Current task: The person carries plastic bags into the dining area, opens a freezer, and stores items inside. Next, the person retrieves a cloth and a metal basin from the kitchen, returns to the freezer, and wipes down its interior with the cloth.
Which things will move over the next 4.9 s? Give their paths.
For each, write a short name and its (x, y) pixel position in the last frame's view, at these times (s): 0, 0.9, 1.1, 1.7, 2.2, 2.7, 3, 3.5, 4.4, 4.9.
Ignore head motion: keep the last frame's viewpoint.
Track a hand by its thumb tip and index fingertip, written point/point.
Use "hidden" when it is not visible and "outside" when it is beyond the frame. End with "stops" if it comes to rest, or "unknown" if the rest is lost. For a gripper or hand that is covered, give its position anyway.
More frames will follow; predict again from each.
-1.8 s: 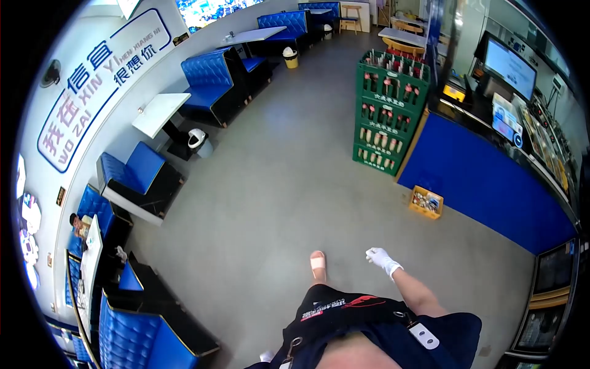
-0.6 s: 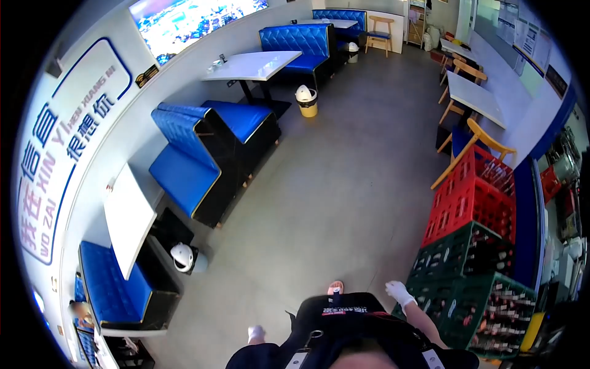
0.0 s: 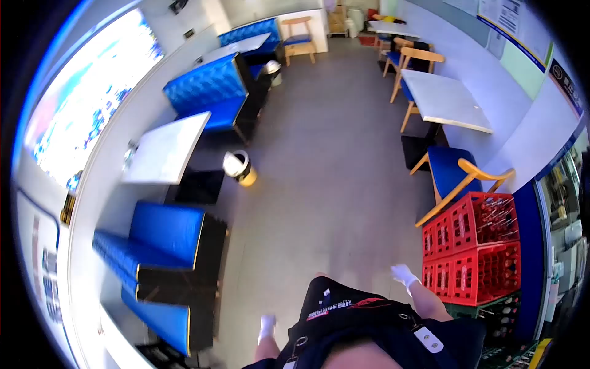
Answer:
red plastic bag: hidden hidden hidden hidden (404, 3) (404, 3) (404, 3) (404, 3) (404, 3) (417, 4)
left hand: (277, 317)/(274, 319) (287, 114)/(285, 115) (285, 109)/(283, 111) (320, 44)/(320, 46) (311, 48)/(311, 50) (339, 20)/(339, 22) (333, 26)/(332, 28) (346, 18)/(346, 19) (384, 12)/(384, 13) (421, 10)/(422, 12)
right hand: (392, 275)/(393, 274) (369, 122)/(371, 124) (352, 80)/(352, 83) (367, 76)/(367, 78) (353, 35)/(353, 37) (362, 30)/(362, 32) (359, 18)/(359, 20) (366, 14)/(365, 15) (395, 13)/(394, 13) (413, 17)/(412, 18)

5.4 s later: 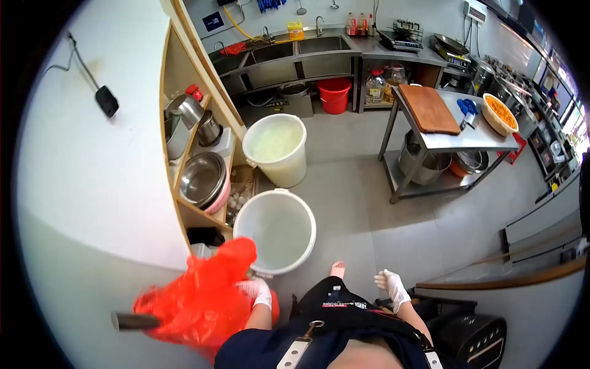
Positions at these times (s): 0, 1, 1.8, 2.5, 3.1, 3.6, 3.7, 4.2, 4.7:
small clear plastic bag: hidden hidden (471, 92) (470, 92) (476, 88) (453, 78) (451, 80) (446, 71) (473, 71)
red plastic bag: (203, 300) hidden (426, 74) (426, 74) (426, 74) hidden hidden hidden hidden
left hand: (251, 276)/(237, 282) (308, 141)/(304, 145) (358, 86)/(357, 88) (398, 74)/(397, 76) (384, 78)/(383, 81) (372, 68)/(371, 71) (375, 64)/(373, 66) (421, 61)/(421, 63) (447, 64)/(447, 66)
right hand: (385, 269)/(379, 273) (411, 76)/(410, 80) (465, 99)/(468, 100) (470, 97)/(472, 98) (474, 91)/(474, 92) (457, 80)/(457, 81) (454, 83)/(454, 84) (446, 73)/(445, 74) (474, 75)/(474, 76)

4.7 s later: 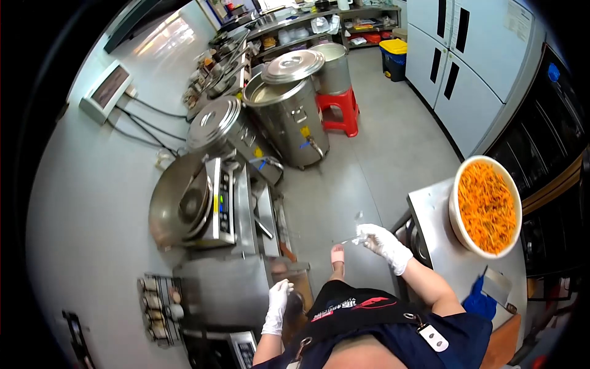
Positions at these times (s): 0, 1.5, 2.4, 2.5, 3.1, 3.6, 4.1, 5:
small clear plastic bag: (356, 232) (407, 45) (312, 2) (306, 4) (308, 4) (308, 4) hidden hidden
left hand: (287, 282)/(289, 280) (362, 29)/(364, 31) (309, 16)/(310, 19) (306, 17)/(306, 20) (300, 18)/(301, 21) (304, 19)/(305, 21) (342, 23)/(342, 26) (422, 48)/(421, 52)
right hand: (365, 228)/(364, 229) (408, 45)/(408, 45) (313, 6)/(313, 7) (306, 7)/(306, 8) (300, 10)/(300, 11) (296, 10)/(295, 10) (319, 31)/(319, 31) (398, 42)/(400, 46)

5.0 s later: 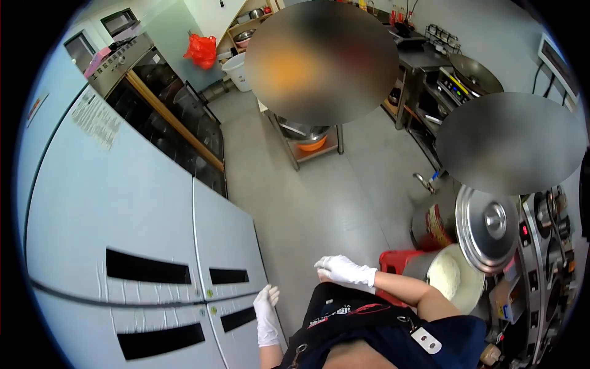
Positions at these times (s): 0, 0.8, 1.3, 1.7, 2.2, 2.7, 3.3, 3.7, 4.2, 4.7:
blue cloth: hidden (294, 55) (294, 55) (294, 55) (291, 53) (278, 19) (288, 20) (275, 26) (257, 32) (250, 36)
left hand: (264, 288)/(270, 286) (362, 78)/(364, 79) (343, 46)/(342, 48) (329, 43)/(325, 44) (298, 50)/(294, 51) (277, 13)/(276, 15) (282, 19)/(281, 20) (271, 23)/(270, 25) (253, 30)/(252, 33) (246, 34)/(247, 37)
right hand: (322, 272)/(320, 268) (399, 136)/(401, 138) (388, 79)/(389, 80) (385, 63)/(387, 66) (350, 42)/(349, 43) (328, 32)/(328, 34) (289, 15)/(289, 16) (272, 19)/(271, 22) (256, 26)/(255, 28) (244, 36)/(244, 37)

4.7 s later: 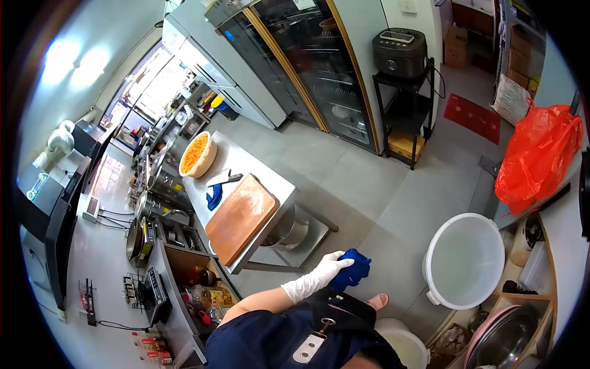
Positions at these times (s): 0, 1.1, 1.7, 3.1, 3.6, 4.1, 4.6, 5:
blue cloth: (350, 268) (393, 278) (400, 225) (486, 84) (486, 55) (453, 32) (417, 13) (387, 6)
round metal basin: (505, 339) (495, 349) (483, 342) (487, 82) (488, 54) (453, 30) (416, 11) (386, 5)
left hand: (352, 259)/(352, 256) (396, 270)/(396, 268) (404, 213)/(404, 212) (466, 59)/(461, 56) (463, 34)/(460, 36) (431, 24)/(431, 26) (403, 8)/(406, 11) (377, 3)/(380, 5)
right hand: (504, 338)/(504, 339) outside (454, 367)/(457, 365) (500, 91)/(500, 90) (496, 56)/(496, 58) (466, 31)/(466, 31) (428, 8)/(428, 9) (397, 1)/(396, 2)

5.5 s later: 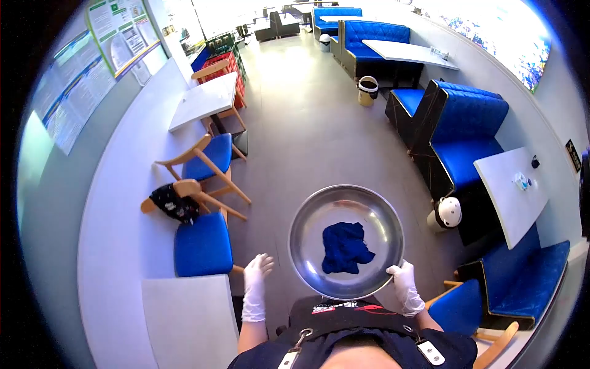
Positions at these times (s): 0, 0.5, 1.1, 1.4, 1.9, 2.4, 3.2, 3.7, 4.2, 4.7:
blue cloth: (346, 247) (344, 122) (315, 64) (315, 54) (296, 37) (287, 28) (261, 22) (243, 24) (230, 26) (218, 29)
round metal basin: (347, 242) (344, 119) (317, 62) (316, 53) (297, 36) (287, 28) (261, 22) (243, 24) (230, 26) (217, 29)
left hand: (260, 257)/(267, 256) (284, 114)/(287, 117) (273, 68)/(276, 71) (286, 46)/(288, 48) (262, 50)/(263, 53) (276, 29)/(277, 31) (256, 25)/(257, 26) (240, 26)/(241, 27) (227, 28)/(227, 29) (215, 30)/(216, 31)
right hand: (390, 269)/(388, 263) (374, 131)/(372, 131) (334, 64)/(334, 65) (330, 54)/(330, 55) (308, 35)/(308, 36) (298, 28)/(297, 28) (269, 19)/(269, 20) (250, 21)/(249, 21) (237, 24)/(236, 24) (223, 26)/(223, 27)

